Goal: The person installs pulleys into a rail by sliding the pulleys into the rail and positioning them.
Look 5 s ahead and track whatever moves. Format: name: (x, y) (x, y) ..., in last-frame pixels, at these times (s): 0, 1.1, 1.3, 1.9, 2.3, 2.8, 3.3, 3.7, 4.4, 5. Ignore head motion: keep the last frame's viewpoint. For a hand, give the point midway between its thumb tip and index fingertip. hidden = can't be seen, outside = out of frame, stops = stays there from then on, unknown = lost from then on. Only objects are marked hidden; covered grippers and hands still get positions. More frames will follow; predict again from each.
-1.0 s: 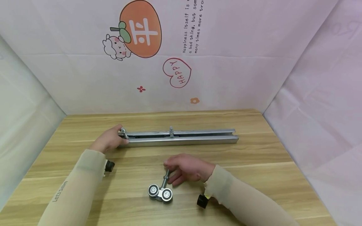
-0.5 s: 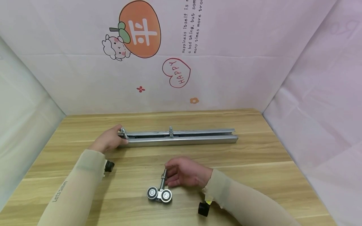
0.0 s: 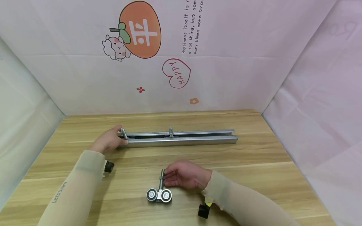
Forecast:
four-wheel metal pulley with bolt: (159, 193) (160, 197) (162, 196) (169, 187) (172, 180) (174, 175) (173, 177) (176, 174) (194, 167) (210, 161)
right hand: (167, 174) (163, 178) (164, 177) (170, 170) (173, 165) (176, 163) (175, 172) (177, 166) (195, 156) (212, 150)

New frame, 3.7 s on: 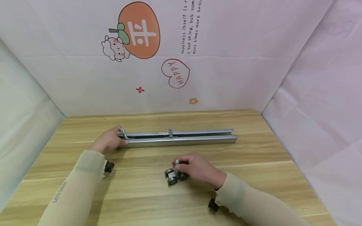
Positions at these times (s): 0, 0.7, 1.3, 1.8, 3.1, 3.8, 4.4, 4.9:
four-wheel metal pulley with bolt: (176, 174) (193, 166) (209, 160) (219, 157) (241, 146) (249, 142) (250, 137) (242, 136)
right hand: (177, 165) (195, 155) (211, 150) (222, 146) (247, 135) (256, 130) (259, 127) (251, 127)

